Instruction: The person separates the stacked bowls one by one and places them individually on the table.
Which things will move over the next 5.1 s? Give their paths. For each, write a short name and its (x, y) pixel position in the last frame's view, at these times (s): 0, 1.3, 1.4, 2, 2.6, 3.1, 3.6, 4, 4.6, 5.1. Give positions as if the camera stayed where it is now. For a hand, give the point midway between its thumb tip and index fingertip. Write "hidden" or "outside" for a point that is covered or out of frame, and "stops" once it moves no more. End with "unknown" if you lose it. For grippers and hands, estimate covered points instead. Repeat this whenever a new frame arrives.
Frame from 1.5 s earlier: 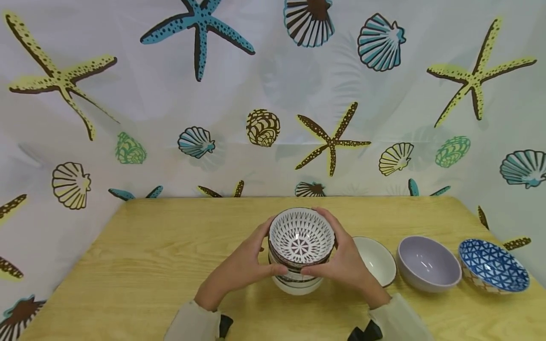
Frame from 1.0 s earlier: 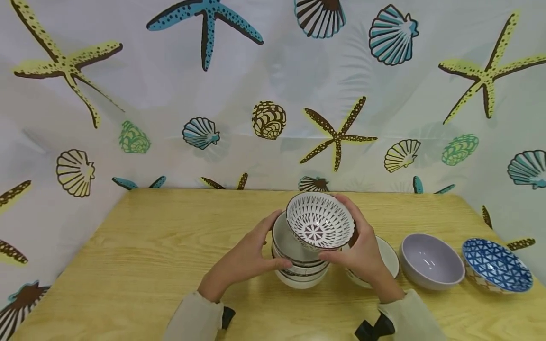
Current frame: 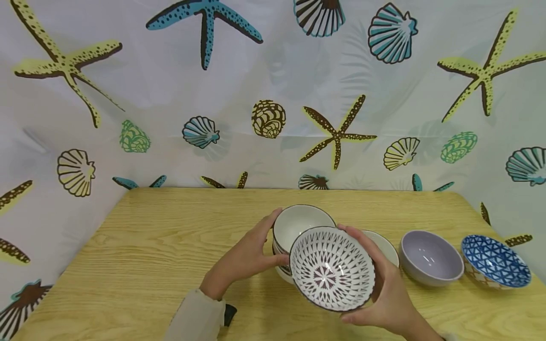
black-and-white patterned bowl: (332, 268) (313, 321) (311, 322) (307, 322) stops
cream bowl with brown rim: (299, 224) (299, 224) (299, 224) (299, 224) (299, 224) (299, 224) (299, 224) (299, 224) (299, 224) (306, 236)
right hand: (322, 258) (302, 297) (299, 298) (297, 297) (297, 295) (310, 284) (317, 268) (314, 253) (303, 230) (294, 224)

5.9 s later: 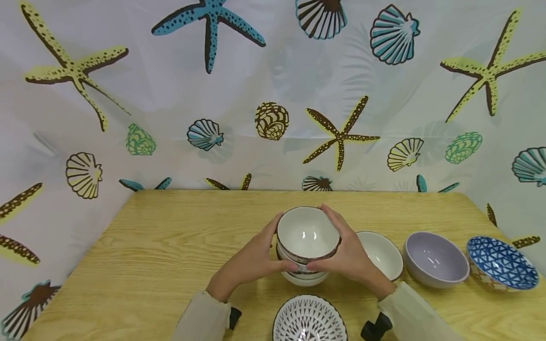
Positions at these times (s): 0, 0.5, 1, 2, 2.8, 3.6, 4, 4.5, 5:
cream bowl with brown rim: (309, 235) (309, 232) (319, 235) (359, 264) (379, 309) (385, 321) (386, 321) (386, 323) (391, 325)
right hand: (296, 226) (297, 224) (306, 226) (345, 252) (362, 288) (371, 297) (374, 299) stops

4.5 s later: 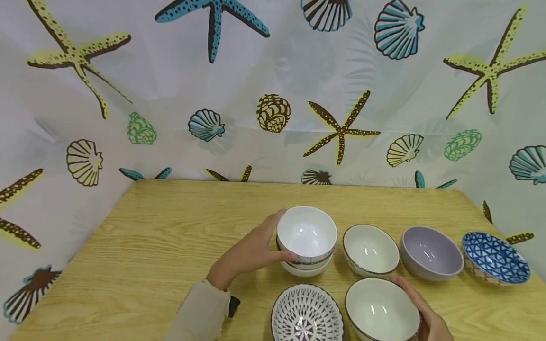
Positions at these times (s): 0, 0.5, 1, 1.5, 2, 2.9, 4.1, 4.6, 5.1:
right hand: (370, 289) (374, 289) (375, 289) (378, 278) (363, 260) (320, 226) (295, 226) stops

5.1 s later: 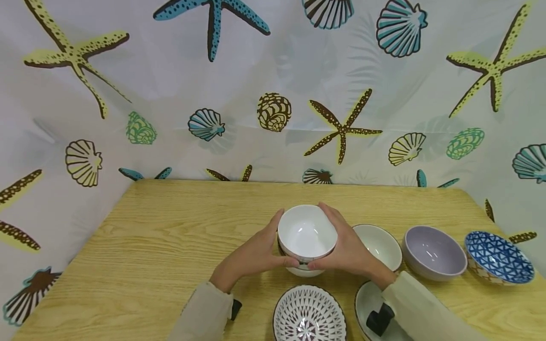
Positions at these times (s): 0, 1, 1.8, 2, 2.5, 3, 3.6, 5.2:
bright white bowl: (307, 233) (337, 219) (378, 237) (390, 242) (417, 259) (446, 278) (466, 298) hidden
right hand: (295, 224) (321, 211) (356, 226) (367, 232) (391, 247) (414, 262) (434, 277) unknown

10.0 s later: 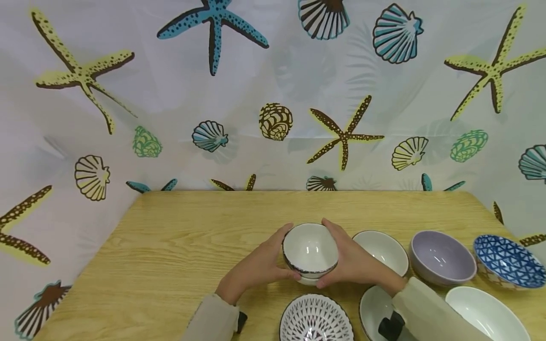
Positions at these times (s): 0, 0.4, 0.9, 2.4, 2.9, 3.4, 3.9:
off-white bowl with dark speckled rim: (311, 250) (309, 250) (310, 249) (337, 237) (359, 239) (393, 241) (429, 255)
right hand: (299, 239) (300, 240) (300, 239) (323, 229) (343, 231) (373, 234) (406, 246)

